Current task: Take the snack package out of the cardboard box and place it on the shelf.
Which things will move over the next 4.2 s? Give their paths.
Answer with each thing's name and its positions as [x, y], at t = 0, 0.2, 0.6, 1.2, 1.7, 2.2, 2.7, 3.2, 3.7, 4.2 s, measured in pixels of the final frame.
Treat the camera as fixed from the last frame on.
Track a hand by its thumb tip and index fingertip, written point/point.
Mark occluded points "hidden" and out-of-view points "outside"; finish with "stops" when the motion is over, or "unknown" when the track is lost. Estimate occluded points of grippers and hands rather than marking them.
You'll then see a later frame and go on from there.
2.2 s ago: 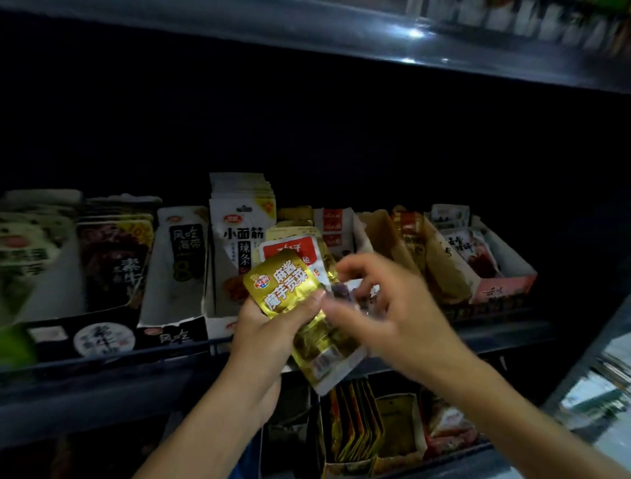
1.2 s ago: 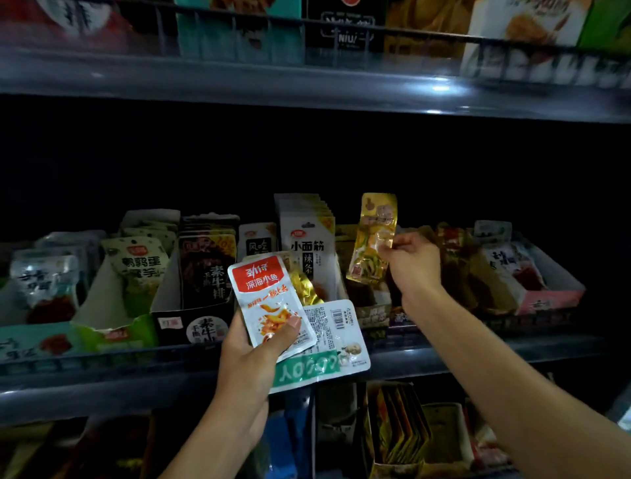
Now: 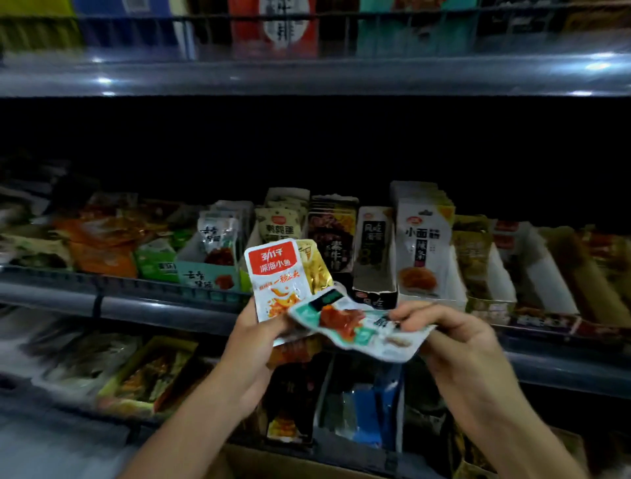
white and teal snack packet: [360, 327] [302, 321] [237, 265] [225, 227] [217, 247] stops
white and red fish snack packet: [280, 288] [232, 285] [159, 285] [107, 285] [184, 307] [299, 368] [314, 368] [341, 378] [329, 377] [304, 434]
bunch of gold fish snack packets: [314, 277] [269, 273] [197, 289] [147, 275] [212, 286] [361, 382] [409, 376] [398, 379] [389, 379] [379, 447]
left hand: [307, 309]/[303, 286] [265, 300]/[267, 289] [178, 270]/[191, 268] [123, 272]/[130, 274] [204, 312]/[212, 299] [318, 373]/[323, 362] [337, 375]/[338, 364] [330, 373]/[345, 366] [319, 378]/[333, 366] [315, 385]/[328, 410]
right hand: [401, 335]/[409, 339] [339, 304]/[342, 320] [278, 241]/[247, 250] [231, 209]/[229, 201] [219, 275]/[223, 270] [371, 394]/[380, 367] [412, 395]/[419, 356] [399, 393]/[399, 381] [392, 392]/[389, 378] [403, 450]/[388, 412]

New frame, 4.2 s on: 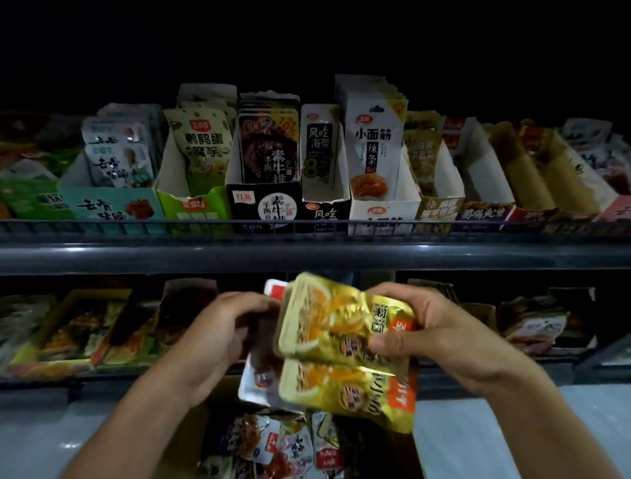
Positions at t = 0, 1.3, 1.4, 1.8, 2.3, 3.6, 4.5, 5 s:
white and red fish snack packet: [266, 356] [290, 397] [301, 402] [293, 394] hidden [504, 221] [502, 225] [494, 229]
bunch of gold fish snack packets: [347, 351] [330, 329] [328, 327] [339, 329] [332, 312] [560, 146] [548, 152] [545, 152]
left hand: [273, 306]/[290, 328] [330, 351]/[314, 353] [337, 352]/[328, 343] [325, 297]/[317, 339] [316, 284]/[332, 298] [490, 225]/[500, 213] [490, 228]/[500, 213] [477, 232]/[494, 219]
right hand: [371, 348]/[354, 317] [325, 323]/[335, 296] [332, 320]/[337, 293] [326, 321]/[342, 292] [325, 327]/[322, 285] [571, 143]/[580, 116] [552, 192]/[558, 200] [537, 202]/[519, 202]

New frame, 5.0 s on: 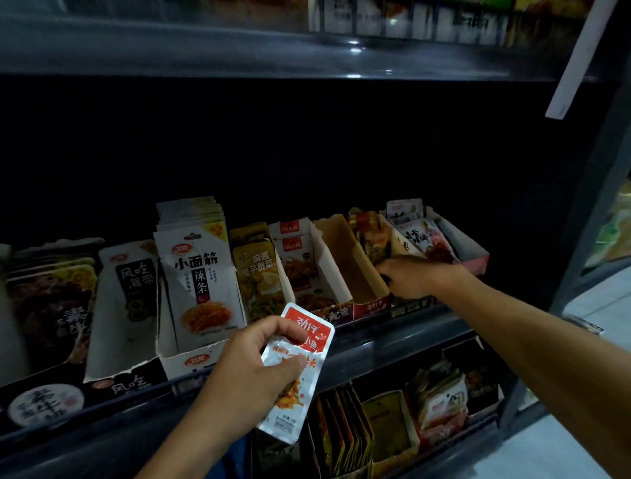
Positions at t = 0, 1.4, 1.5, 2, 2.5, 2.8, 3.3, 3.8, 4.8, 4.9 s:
white and red fish snack packet: [295, 373] [254, 380] [248, 388] [329, 349] [386, 203] [343, 231] [336, 242] [341, 239] stops
bunch of gold fish snack packets: [373, 237] [379, 260] stops
left hand: [306, 358]/[309, 346] [250, 394]/[239, 352] [242, 399]/[235, 369] [315, 351]/[325, 347] [365, 309]/[366, 291] [355, 314]/[355, 321] [346, 326]/[359, 295] outside outside outside
right hand: [383, 284]/[370, 286] [282, 364]/[270, 361] [262, 382]/[255, 378] [331, 317]/[326, 303] [408, 192]/[410, 186] [352, 218]/[350, 205] [350, 231]/[353, 210] outside/[284, 464] outside outside

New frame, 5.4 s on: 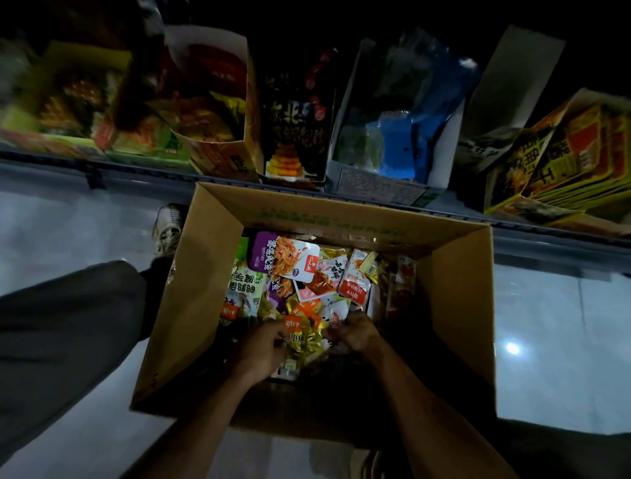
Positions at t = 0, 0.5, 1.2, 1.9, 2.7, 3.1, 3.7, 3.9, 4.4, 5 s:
bunch of white gluten snack packets: [335, 314] [375, 259] [393, 166] [494, 107] hidden outside outside outside outside outside
gold fish snack packet with orange label: [294, 341] [351, 291] hidden hidden hidden hidden hidden hidden hidden hidden
left hand: [283, 343]/[292, 335] [287, 256]/[302, 258] [492, 209]/[429, 120] outside/[452, 1] unknown
right hand: [325, 328]/[328, 324] [393, 272]/[394, 260] [540, 106]/[565, 54] outside unknown

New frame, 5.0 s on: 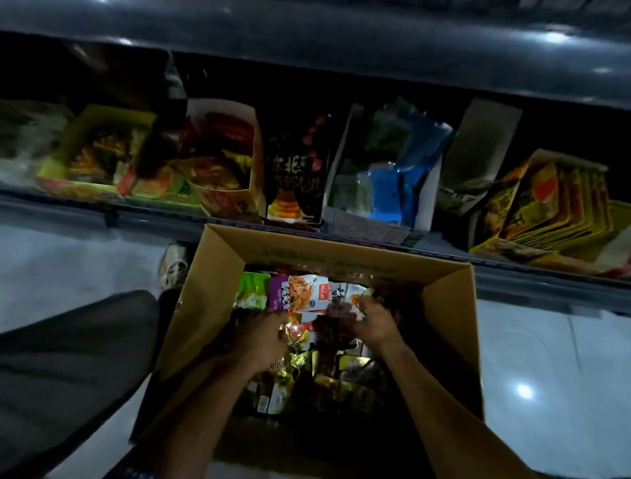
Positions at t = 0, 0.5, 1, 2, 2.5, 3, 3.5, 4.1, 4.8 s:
gold fish snack packet with orange label: hidden hidden hidden [350, 351] [388, 364] [411, 432] hidden hidden hidden
purple and white squid snack packets: [299, 293] [276, 293] [285, 296] [335, 295] [355, 319] [375, 274] [462, 233] [469, 206] [524, 213]
bunch of purple, green and gold snack packets: hidden hidden hidden [303, 295] [299, 328] [275, 296] [357, 286] [354, 243] [389, 255]
left hand: [284, 336]/[292, 320] [277, 347]/[281, 343] [272, 352]/[276, 352] [318, 290]/[301, 269] [352, 341]/[379, 253] [335, 272]/[330, 254] [424, 241]/[401, 179] [419, 176]/[388, 147] [416, 182]/[436, 166]
right hand: [342, 319]/[352, 307] [277, 307]/[297, 286] [278, 345]/[292, 329] [368, 338]/[377, 326] [398, 346]/[398, 323] [433, 309]/[449, 211] [595, 182]/[524, 180] [477, 242]/[440, 219] [536, 192]/[532, 178]

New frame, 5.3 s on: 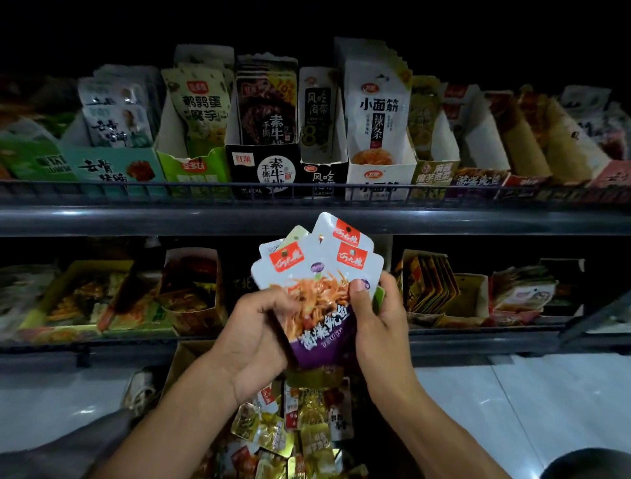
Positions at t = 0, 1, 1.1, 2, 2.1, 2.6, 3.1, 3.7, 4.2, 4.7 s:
purple and white squid snack packets: [330, 296] [364, 263] [383, 252] [610, 137] [580, 108] [476, 130] [456, 140] [450, 139] [454, 132] [456, 129]
bunch of purple, green and gold snack packets: [301, 316] [291, 294] [308, 279] [428, 209] [417, 201] [397, 208] [392, 211] [389, 198] stops
left hand: [314, 309]/[330, 294] [311, 266]/[299, 250] [330, 252]/[319, 234] [442, 187]/[430, 172] [430, 182]/[419, 167] [409, 187]/[399, 172] [403, 190]/[391, 176] [397, 194]/[389, 176] [403, 201]/[395, 182] [401, 200]/[391, 181]
right hand: [351, 280]/[350, 272] [378, 237]/[372, 235] [392, 222]/[386, 221] [616, 122]/[609, 119] [594, 91]/[590, 94] [476, 136]/[482, 121] [469, 149]/[456, 144] [454, 149]/[441, 147] [457, 152]/[458, 156] [456, 155]/[456, 159]

